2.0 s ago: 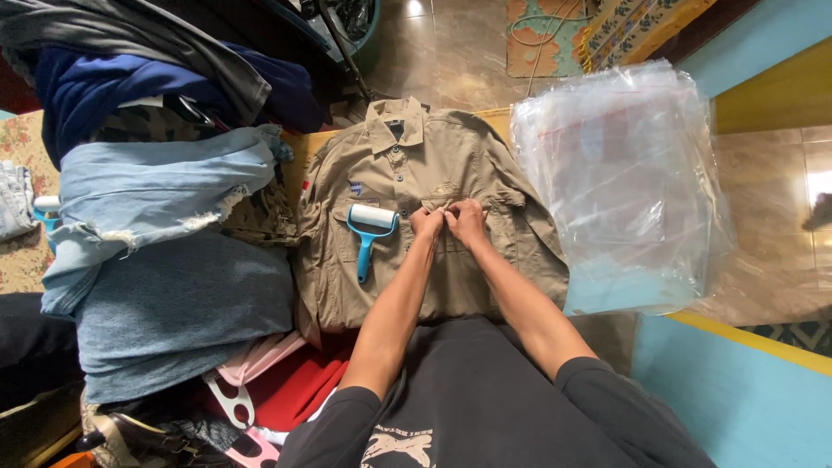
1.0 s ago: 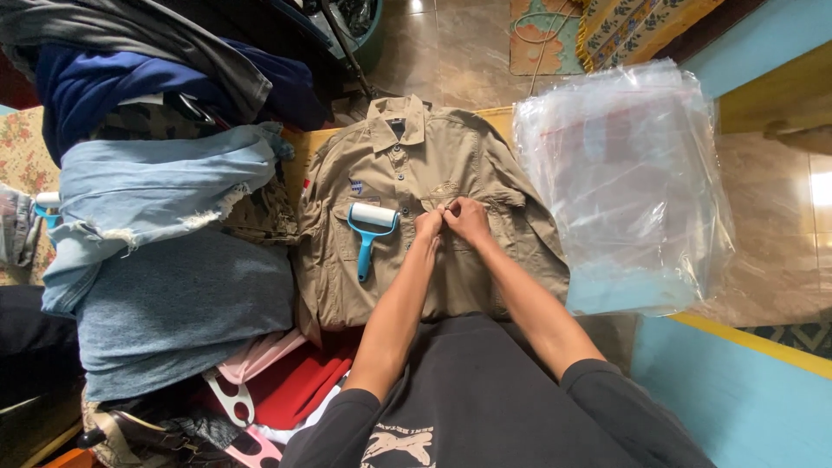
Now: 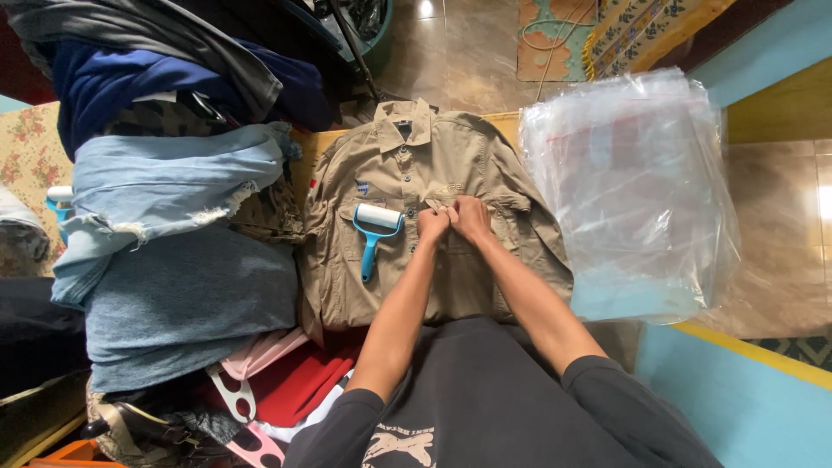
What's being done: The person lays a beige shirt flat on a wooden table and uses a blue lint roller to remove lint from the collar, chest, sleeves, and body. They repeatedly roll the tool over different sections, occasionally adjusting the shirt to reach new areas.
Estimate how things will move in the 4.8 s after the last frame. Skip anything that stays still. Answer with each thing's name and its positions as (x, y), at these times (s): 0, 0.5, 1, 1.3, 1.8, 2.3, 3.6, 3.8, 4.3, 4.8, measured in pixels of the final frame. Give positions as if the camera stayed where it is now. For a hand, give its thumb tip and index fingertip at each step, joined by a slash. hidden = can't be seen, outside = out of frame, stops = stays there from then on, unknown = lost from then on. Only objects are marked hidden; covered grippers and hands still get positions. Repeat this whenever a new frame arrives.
beige button-up shirt: (425, 222) (426, 224) (418, 226) (418, 226) (418, 226) (418, 226) (400, 222) stops
blue lint roller: (376, 230) (376, 230) (376, 230) (370, 232) (388, 206) (462, 195) stops
left hand: (443, 206)/(445, 216) (448, 212)/(445, 222) (436, 229)/(432, 219) (410, 231)/(410, 218) (393, 233)/(386, 227) (473, 223)/(458, 213) (354, 216)/(353, 213) (354, 218)/(354, 216) (357, 218)/(358, 217) (362, 216)/(362, 217)
right hand: (448, 208)/(454, 212) (457, 213)/(457, 212) (455, 230)/(461, 199) (446, 224)/(455, 188) (450, 238)/(455, 207) (491, 237)/(483, 224) (353, 201)/(355, 200) (353, 209)/(356, 207) (360, 212)/(358, 209) (354, 216)/(352, 212)

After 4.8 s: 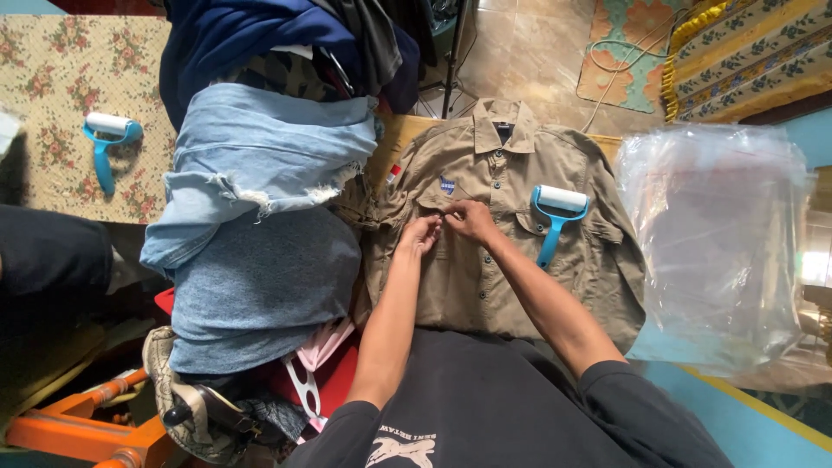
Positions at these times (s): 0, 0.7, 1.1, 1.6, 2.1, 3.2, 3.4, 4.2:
left hand: (441, 215)/(440, 215) (439, 215)/(438, 215) (439, 207)/(437, 213) (434, 206)/(434, 211) (445, 205)/(439, 209) (446, 200)/(425, 200) (450, 200)/(440, 204) (447, 204)/(438, 199)

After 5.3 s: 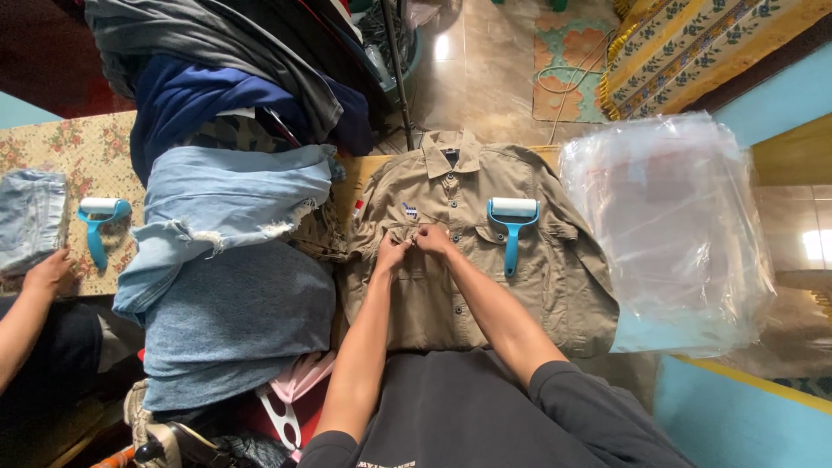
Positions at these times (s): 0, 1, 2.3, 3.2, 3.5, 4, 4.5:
blue lint roller: (514, 222) (514, 222) (514, 222) (475, 219) (466, 244) (451, 219) (491, 257)
left hand: (415, 237)/(408, 231) (413, 241)/(408, 234) (435, 256)/(419, 231) (475, 223)/(471, 236) (463, 245)/(447, 247) (446, 225)/(439, 227) (488, 257)/(476, 255)
right hand: (413, 236)/(414, 237) (410, 236)/(413, 241) (459, 264)/(459, 236) (500, 249)/(504, 234) (507, 270)/(520, 220) stops

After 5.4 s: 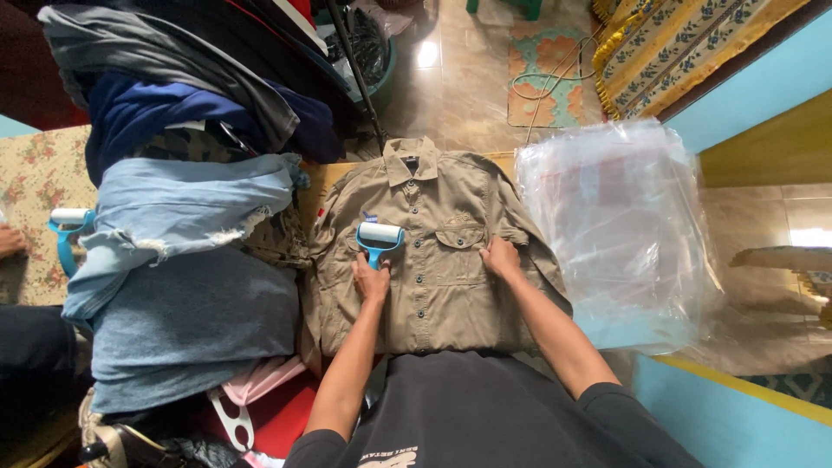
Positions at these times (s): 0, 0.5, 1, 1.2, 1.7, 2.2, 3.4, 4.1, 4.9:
beige button-up shirt: (428, 255) (428, 245) (431, 248) (431, 248) (431, 248) (431, 248) (426, 252) (410, 254) (411, 262)
blue lint roller: (378, 243) (376, 200) (425, 266) (394, 266) (449, 264) (366, 225) (352, 248) stops
left hand: (387, 262)/(369, 254) (377, 219)/(376, 218) (420, 267)/(412, 267) (392, 263)/(381, 264) (441, 272)/(438, 263) (369, 241)/(360, 236) (370, 271)/(341, 261) (438, 257)/(418, 247) (442, 260)/(435, 262)
right hand: (479, 251)/(489, 250) (498, 207)/(501, 209) (490, 309)/(482, 249) (512, 319)/(489, 252) (486, 301)/(494, 236) (455, 279)/(461, 234) (510, 221)/(534, 202) (462, 275)/(477, 259) (458, 286)/(465, 293)

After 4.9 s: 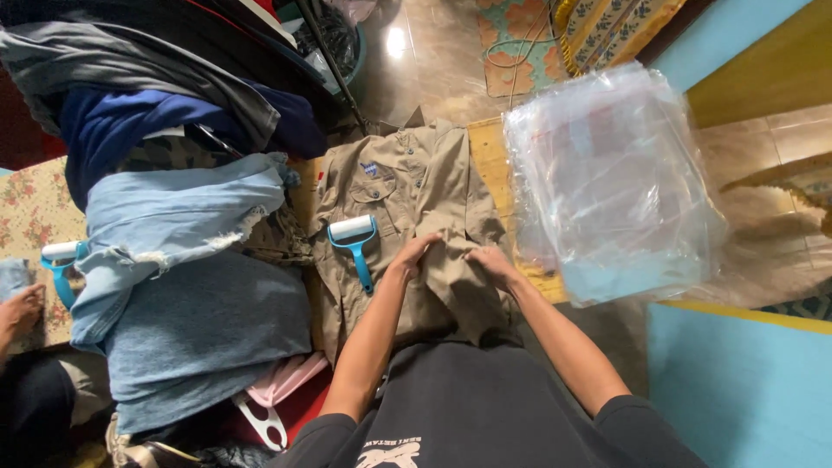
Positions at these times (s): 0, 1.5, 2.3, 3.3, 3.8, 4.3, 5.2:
blue lint roller: (355, 243) (355, 243) (346, 227) (423, 223) (437, 157) (453, 170) (407, 160)
left hand: (445, 232)/(437, 237) (440, 225)/(426, 225) (371, 232)/(340, 217) (426, 226)/(415, 216) (429, 162)/(424, 154) (447, 161)/(432, 160) (404, 148)/(389, 150)
right hand: (465, 256)/(473, 262) (476, 207)/(487, 195) (435, 217)/(441, 187) (487, 292)/(491, 232) (464, 212)/(462, 195) (465, 242)/(464, 201) (467, 244)/(462, 196)

